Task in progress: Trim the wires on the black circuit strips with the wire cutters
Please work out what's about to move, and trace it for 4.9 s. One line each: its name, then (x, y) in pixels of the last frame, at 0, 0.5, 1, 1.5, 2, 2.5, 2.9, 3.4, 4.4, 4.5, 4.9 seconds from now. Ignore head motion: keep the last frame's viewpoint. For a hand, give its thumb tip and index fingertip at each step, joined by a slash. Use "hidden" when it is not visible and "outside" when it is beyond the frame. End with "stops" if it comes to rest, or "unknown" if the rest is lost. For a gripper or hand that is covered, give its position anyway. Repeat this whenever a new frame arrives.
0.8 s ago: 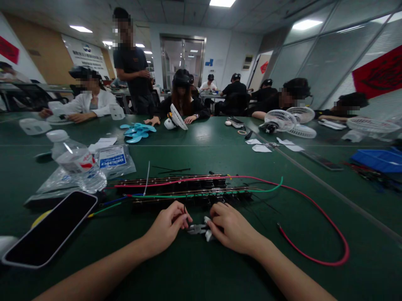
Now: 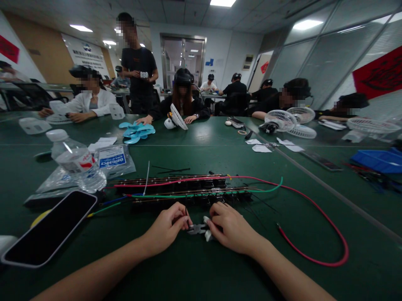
wire cutters with white-wrapped handles: (204, 229) (204, 229) (203, 227) (203, 227) (200, 220) (199, 220) stops
right hand: (208, 221)/(213, 228) (208, 220)/(211, 222) (208, 215)/(213, 220) (208, 213)/(214, 219) (207, 209)/(212, 215) (204, 214)/(209, 215) (205, 213)/(209, 215) (205, 213)/(210, 216) (208, 216)/(212, 221) (208, 216)/(212, 221) (207, 214)/(210, 218)

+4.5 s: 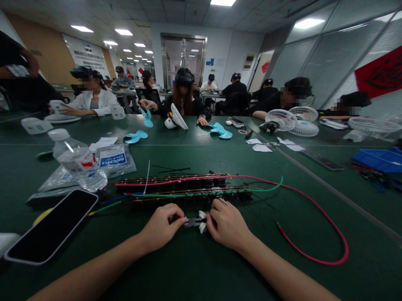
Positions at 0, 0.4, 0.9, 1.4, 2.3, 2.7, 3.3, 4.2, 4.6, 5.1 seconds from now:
thin black cable tie: (185, 216) (185, 215) (184, 216) (183, 214) (185, 216) (185, 216) (182, 211) (183, 209) (183, 209) (180, 205)
left hand: (186, 217)/(185, 222) (186, 218)/(185, 220) (185, 217)/(184, 221) (182, 218)/(179, 222) (186, 218)/(185, 223) (185, 218)/(184, 223) (184, 218)/(183, 222) (183, 217)/(183, 221) (184, 217)/(184, 220) (182, 210)/(182, 216)

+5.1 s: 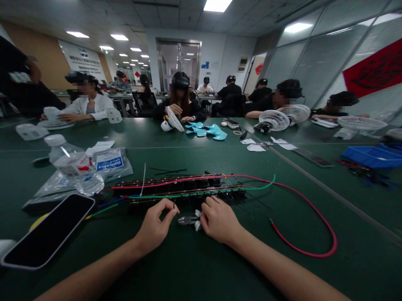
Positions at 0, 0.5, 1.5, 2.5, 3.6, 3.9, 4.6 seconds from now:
thin black cable tie: (175, 205) (180, 211) stops

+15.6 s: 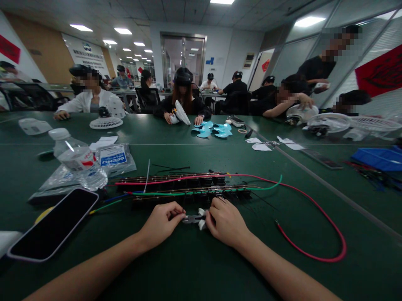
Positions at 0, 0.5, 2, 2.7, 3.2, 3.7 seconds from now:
wire cutters with white-wrapped handles: (199, 218) (199, 219) (199, 219) (201, 219) (209, 208) (206, 214)
left hand: (185, 214)/(186, 215) (185, 214)/(186, 215) (185, 215)/(186, 215) (181, 213)/(186, 204) (181, 216)/(187, 213) (185, 214)/(187, 217)
right hand: (207, 212)/(211, 218) (205, 211)/(209, 213) (205, 210)/(209, 212) (210, 229)/(208, 214) (214, 219)/(212, 200) (211, 220)/(210, 210)

